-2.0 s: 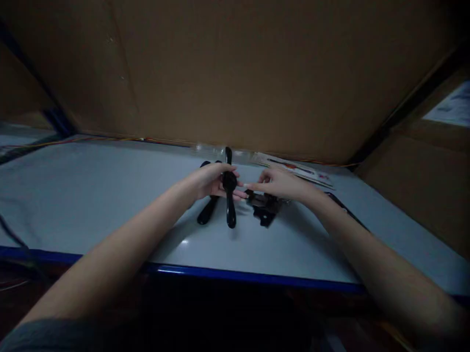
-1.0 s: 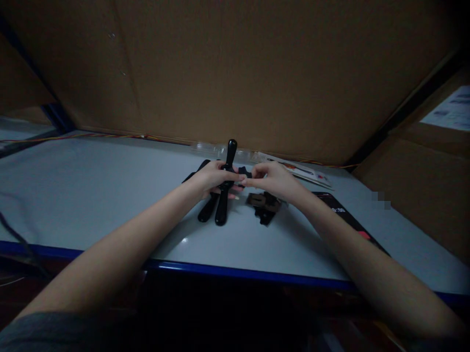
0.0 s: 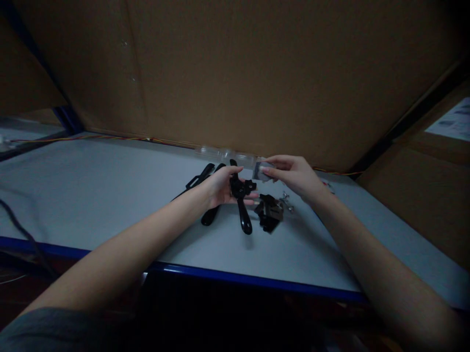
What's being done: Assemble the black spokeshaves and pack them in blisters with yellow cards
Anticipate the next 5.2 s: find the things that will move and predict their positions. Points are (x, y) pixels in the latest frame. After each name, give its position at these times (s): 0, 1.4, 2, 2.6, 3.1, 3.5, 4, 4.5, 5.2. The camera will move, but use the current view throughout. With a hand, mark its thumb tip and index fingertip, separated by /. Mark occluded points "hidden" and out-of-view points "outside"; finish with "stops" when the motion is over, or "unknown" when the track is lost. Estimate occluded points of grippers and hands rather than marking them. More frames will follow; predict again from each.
black spokeshave body: (238, 191) (244, 192) (244, 191) (241, 191) (243, 193) (249, 198) (249, 198) (248, 196) (249, 194)
steel spokeshave blade: (262, 171) (245, 189) (241, 187) hidden hidden hidden hidden hidden hidden
small silver thumb screw: hidden hidden hidden (288, 204) (286, 196) (251, 189) (251, 190) (252, 189) (255, 191)
left hand: (245, 169)/(250, 178) (245, 176)/(252, 180) (249, 177)/(251, 179) (248, 184)/(247, 179) (248, 185)/(249, 181) (251, 182)/(261, 186) (249, 179)/(256, 181) (249, 179)/(256, 182) (248, 182)/(253, 178)
right hand: (260, 171)/(260, 167) (248, 182)/(258, 191) (263, 162)/(260, 178) (289, 211)/(289, 203) (286, 194)/(289, 196) (254, 190)/(255, 192) (251, 187)/(253, 190) (252, 187)/(253, 189) (251, 186)/(254, 186)

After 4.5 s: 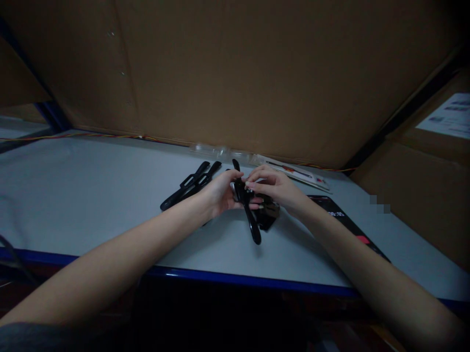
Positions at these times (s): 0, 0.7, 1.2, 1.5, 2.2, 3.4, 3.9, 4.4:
left hand: (245, 177)/(252, 180) (244, 181)/(248, 176) (249, 189)/(267, 178) (255, 201)/(258, 181) (253, 199)/(254, 181) stops
right hand: (248, 186)/(249, 188) (247, 184)/(250, 185) (253, 182)/(266, 192) (258, 174)/(264, 189) (256, 185)/(259, 201) (254, 193)/(258, 192) (256, 192)/(252, 185) (257, 190)/(254, 183)

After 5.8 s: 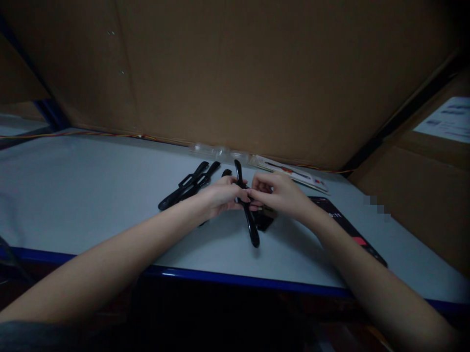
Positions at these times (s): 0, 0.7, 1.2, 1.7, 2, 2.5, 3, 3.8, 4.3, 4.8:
right hand: (248, 194)/(258, 197) (245, 190)/(255, 205) (247, 192)/(258, 201) (253, 195)/(248, 188) (257, 199)/(246, 194) (250, 197)/(263, 208) (251, 197)/(259, 201) (248, 187)/(259, 203) (249, 194)/(258, 202) (247, 191)/(253, 203)

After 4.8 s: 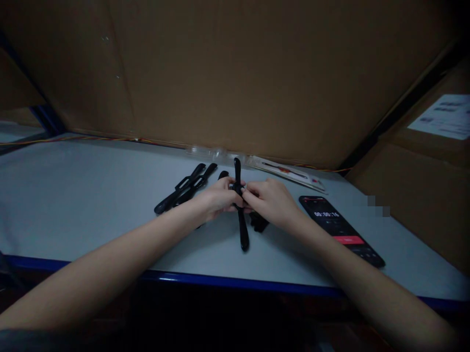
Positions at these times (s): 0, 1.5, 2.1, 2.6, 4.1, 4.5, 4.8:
black spokeshave body: (239, 198) (236, 192) (238, 190) (235, 181) (225, 201) (224, 201) (223, 205)
clear plastic blister: (220, 155) (241, 190) (237, 195) (236, 181) (220, 205) (219, 205) (217, 207)
yellow backing card: (288, 173) (288, 173) (288, 173) (288, 173) (288, 168) (290, 159) (294, 148)
left hand: (244, 208)/(247, 185) (221, 147)/(249, 177) (251, 185)/(249, 178) (248, 169)/(241, 161) (239, 192)/(236, 189) (237, 189)/(236, 189) (242, 184)/(244, 190)
right hand: (244, 192)/(250, 204) (273, 165)/(262, 158) (264, 156)/(261, 145) (234, 198)/(233, 184) (282, 165)/(287, 165) unknown

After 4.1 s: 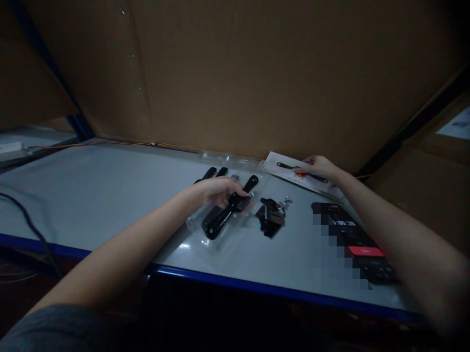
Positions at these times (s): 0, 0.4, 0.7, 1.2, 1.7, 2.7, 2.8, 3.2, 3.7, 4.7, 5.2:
black spokeshave body: (235, 203) (234, 204) (233, 208) (236, 212) (237, 217) (237, 219) (237, 218) (239, 219) (238, 220) (236, 224) hidden
clear plastic blister: (230, 207) (229, 208) (227, 209) (233, 214) (235, 218) (234, 220) (234, 219) (235, 221) (236, 221) (230, 229) (232, 227)
yellow backing card: (300, 173) (302, 164) (306, 153) (342, 142) (354, 138) (316, 157) (325, 150) (358, 141) (355, 144) (253, 208) (233, 225)
left hand: (249, 196)/(246, 192) (247, 193)/(246, 192) (252, 188)/(254, 194) (254, 210)/(265, 199) (257, 215)/(269, 203) (259, 215)/(274, 200) (259, 215)/(273, 201) (259, 217)/(270, 203) (261, 216)/(271, 206) (272, 192)/(275, 207) (266, 206)/(266, 211)

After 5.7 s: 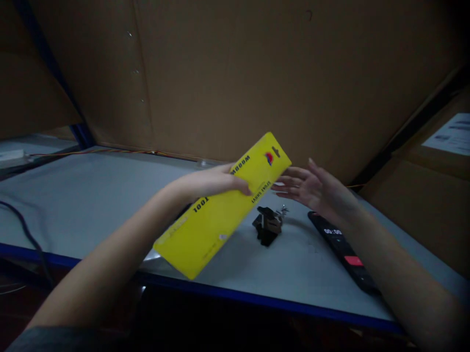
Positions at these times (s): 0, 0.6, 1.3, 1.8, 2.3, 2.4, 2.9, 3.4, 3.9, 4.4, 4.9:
black spokeshave body: (220, 209) (220, 209) (221, 206) (226, 205) (241, 187) (239, 189) (239, 198) (246, 206) (253, 208) stops
yellow backing card: (224, 205) (172, 175) (153, 192) stops
steel spokeshave blade: hidden (272, 224) (272, 224) (272, 224) (272, 224) (272, 224) (268, 220) (265, 201) (258, 206) (254, 204) (253, 206)
left hand: (251, 194)/(252, 185) (185, 176)/(171, 172) (232, 199)/(219, 193) (235, 208)/(228, 205) (247, 182)/(246, 184) (246, 183)/(245, 186) (244, 192)/(244, 194) (245, 200)/(248, 197) (248, 194)/(259, 200) (249, 195)/(255, 195) (252, 199)/(250, 195)
right hand: (305, 165)/(279, 174) (316, 159)/(298, 169) (299, 172)/(294, 174) (294, 176)/(290, 179) (278, 234)/(266, 214) (279, 238)/(263, 217) (279, 224)/(261, 223) (280, 204)/(259, 201) (270, 209)/(250, 189) (262, 210)/(248, 187) (261, 209)/(249, 187)

